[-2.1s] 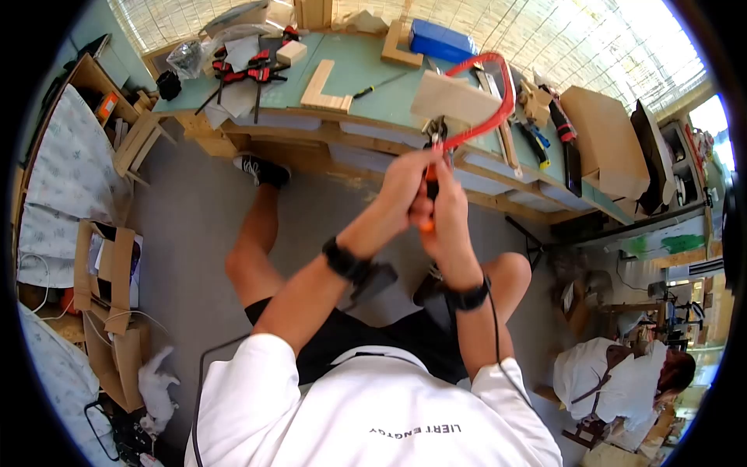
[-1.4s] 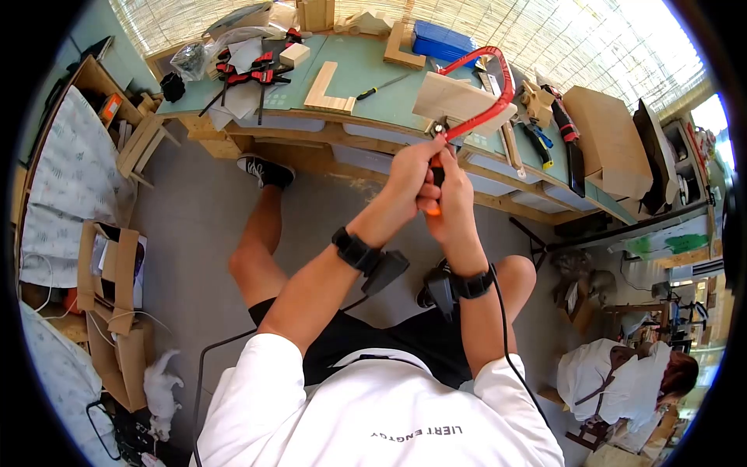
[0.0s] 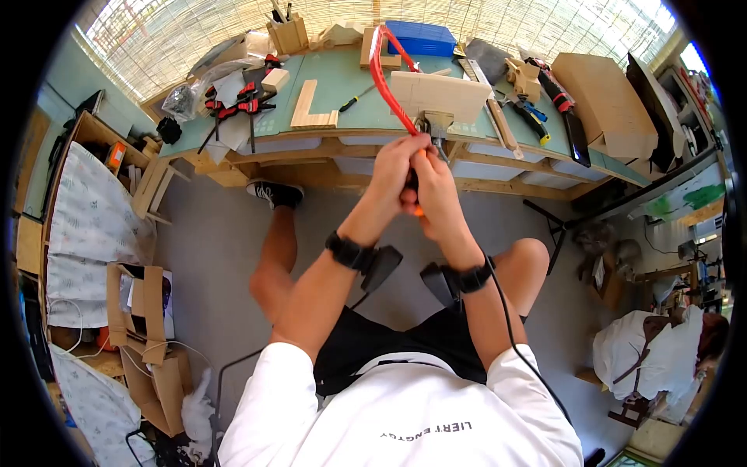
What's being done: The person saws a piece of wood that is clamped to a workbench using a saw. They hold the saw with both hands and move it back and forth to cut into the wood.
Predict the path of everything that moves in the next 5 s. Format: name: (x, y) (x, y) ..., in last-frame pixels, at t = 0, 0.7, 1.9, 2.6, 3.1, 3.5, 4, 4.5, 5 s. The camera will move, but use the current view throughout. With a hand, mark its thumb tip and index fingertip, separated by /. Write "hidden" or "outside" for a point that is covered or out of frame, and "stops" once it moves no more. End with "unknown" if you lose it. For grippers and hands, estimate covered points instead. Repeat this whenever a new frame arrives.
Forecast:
red coping saw with orange-black handle: (404, 119) (402, 123) (397, 131) (396, 138) (393, 129) (382, 149) (386, 138) (382, 149) (381, 145)
left hand: (422, 138)/(428, 154) (427, 149)/(436, 162) (420, 146)/(429, 159) (418, 144)/(424, 161) (419, 141)/(430, 157) (417, 160)/(428, 178) (413, 134)/(425, 152) (408, 139)/(420, 155) (413, 144)/(424, 160)
right hand: (416, 153)/(407, 161) (421, 163)/(406, 169) (419, 166)/(409, 178) (413, 150)/(399, 163) (414, 163)/(406, 169) (415, 181)/(405, 184) (412, 148)/(401, 156) (410, 159)/(399, 165) (412, 167)/(400, 175)

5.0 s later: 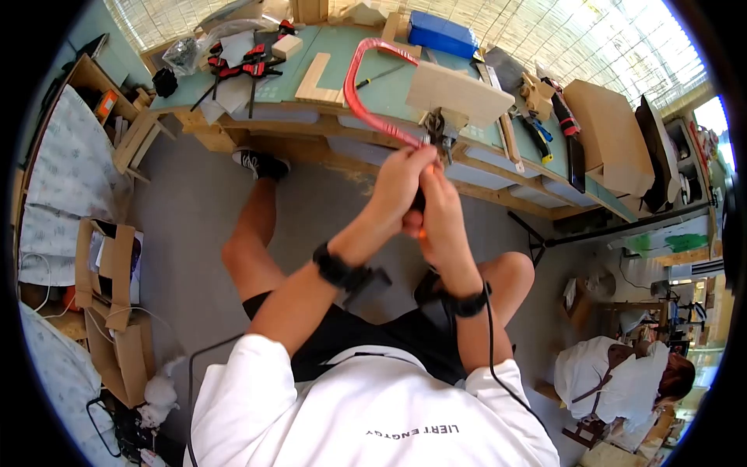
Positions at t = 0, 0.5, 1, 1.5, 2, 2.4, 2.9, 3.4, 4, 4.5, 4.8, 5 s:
red coping saw with orange-black handle: (397, 133) (399, 112) (393, 131) (403, 113) (397, 131) (398, 120) (398, 120) (397, 138) (399, 139) (399, 139) (399, 139) (400, 123)
rectangular pale wooden board: (459, 93) (459, 93) (459, 93) (459, 93) (459, 93) (459, 93) (459, 93) (459, 93) (459, 93) (459, 97) (457, 90) (450, 68)
left hand: (430, 139)/(438, 157) (426, 132)/(433, 151) (420, 138)/(427, 155) (429, 128)/(436, 147) (426, 143)/(431, 161) (425, 129)/(431, 149) (428, 131)/(433, 152) (412, 127)/(425, 152) (447, 66)/(443, 53) (435, 75)/(434, 71) (428, 62)/(432, 58) (416, 51)/(417, 44)
right hand: (426, 162)/(411, 168) (422, 139)/(407, 142) (419, 161)/(404, 162) (426, 141)/(410, 143) (422, 160)/(406, 158) (421, 152)/(405, 152) (424, 151)/(408, 157) (445, 161)/(416, 160) (462, 140)/(453, 147) (450, 143)/(456, 135) (473, 135)/(476, 126) (476, 134)/(477, 125)

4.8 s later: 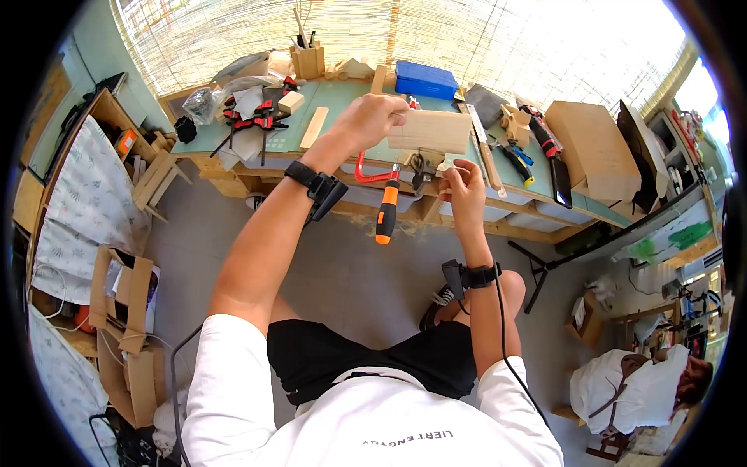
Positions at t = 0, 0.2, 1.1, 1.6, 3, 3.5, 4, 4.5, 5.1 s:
red coping saw with orange-black handle: (383, 176) (383, 165) (477, 155) (497, 178) (470, 185) stops
rectangular pale wooden board: (430, 131) (422, 113) (478, 50) (469, 115) (436, 136) stops
left hand: (400, 111)/(405, 107) (389, 103)/(391, 96) (448, 73)/(450, 72) (439, 113)/(434, 103) (414, 137)/(419, 120) (414, 136)/(417, 118) (415, 136)/(419, 121) (402, 129)/(395, 124) (423, 157)/(413, 164)
right hand: (446, 168)/(450, 160) (449, 166)/(451, 159) (501, 96)/(488, 94) (507, 130)/(505, 126) (422, 199)/(430, 184) (407, 192)/(414, 179) (418, 171)/(412, 158) (436, 176)/(418, 169) (436, 177)/(419, 179)

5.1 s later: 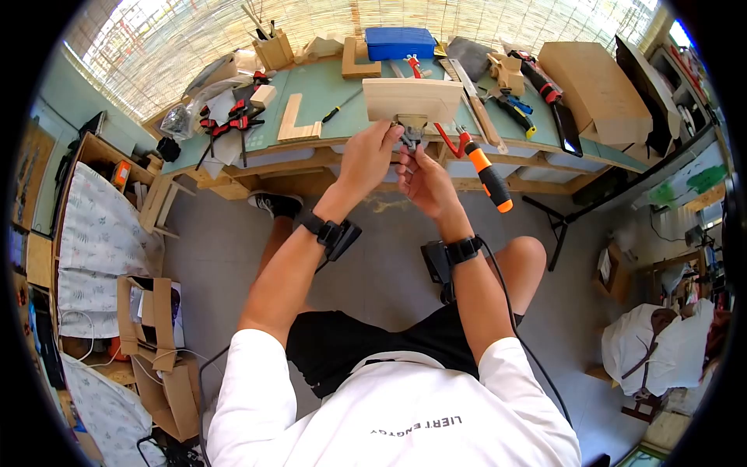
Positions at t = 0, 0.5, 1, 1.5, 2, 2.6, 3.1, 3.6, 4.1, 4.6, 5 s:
red coping saw with orange-black handle: (459, 148) (459, 148) (459, 148) (459, 148) (466, 149) (444, 132) (439, 119) (412, 145) (411, 150) (415, 133) (413, 148)
metal vise handle: (406, 138) (410, 146) (412, 149) (414, 151) (408, 159) hidden hidden hidden hidden hidden hidden
left hand: (398, 126)/(390, 135) (410, 129)/(398, 135) (399, 138)/(418, 150) (403, 133)/(424, 158) (407, 158)/(404, 166) (445, 143)/(456, 165) (438, 130)/(450, 136) (444, 141)/(457, 163) (443, 145)/(455, 147) (442, 137)/(453, 140) (436, 142)/(454, 160)
right hand: (421, 143)/(403, 149) (425, 144)/(409, 148) (423, 146)/(435, 138) (491, 173)/(471, 168) (469, 163)/(446, 161) (447, 165)/(441, 171) (446, 146)/(436, 155) (450, 169)/(442, 177) (454, 167)/(449, 179) (453, 154)/(449, 166) (452, 170)/(449, 180)

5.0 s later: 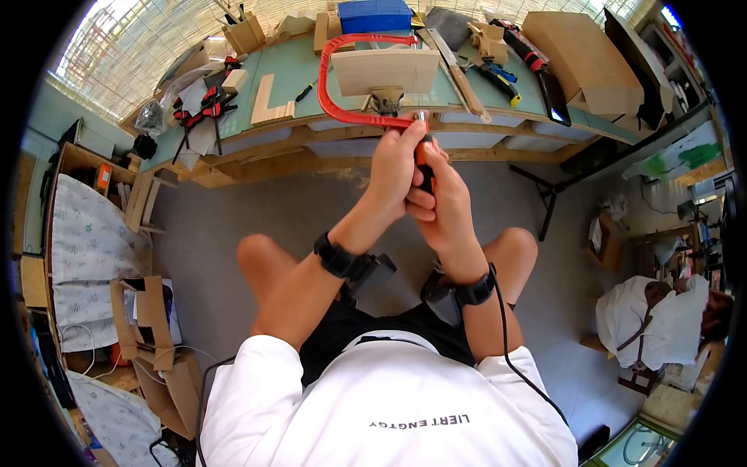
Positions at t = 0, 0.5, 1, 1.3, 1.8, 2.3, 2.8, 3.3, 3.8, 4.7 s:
red coping saw with orange-black handle: (388, 121) (386, 97) (387, 118) (387, 118) (385, 105) (388, 105) (390, 119) (388, 91) (387, 122) (388, 115)
left hand: (412, 113)/(433, 132) (417, 99)/(429, 104) (414, 110)/(431, 122) (416, 113)/(432, 134) (417, 108)/(430, 126) (419, 103)/(427, 121) (427, 121)/(437, 148) (424, 98)/(435, 111) (421, 118)/(428, 128) (425, 120)/(431, 133)
right hand: (430, 142)/(428, 152) (430, 120)/(428, 129) (435, 138)/(424, 146) (433, 138)/(423, 150) (430, 127)/(426, 135) (433, 128)/(429, 136) (435, 142)/(420, 150) (429, 108)/(425, 116) (428, 133)/(425, 143) (430, 137)/(426, 149)

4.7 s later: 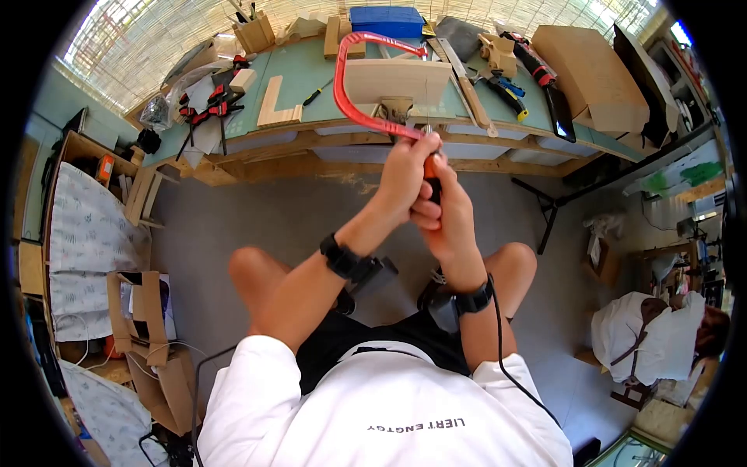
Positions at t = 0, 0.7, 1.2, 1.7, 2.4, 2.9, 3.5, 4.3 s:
red coping saw with orange-black handle: (397, 128) (397, 131) (398, 113) (399, 123) (398, 101) (397, 124) (397, 131) (398, 135)
left hand: (434, 136)/(438, 149) (432, 122)/(438, 136) (431, 133)/(437, 149) (434, 121)/(437, 136) (429, 117)/(433, 133) (434, 128)/(438, 141) (433, 131)/(437, 144) (429, 131)/(444, 147)
right hand: (438, 154)/(433, 165) (439, 135)/(432, 144) (440, 148)/(434, 156) (440, 135)/(435, 145) (440, 130)/(433, 140) (441, 150)/(435, 161) (441, 147)/(434, 155) (436, 157)/(430, 163)

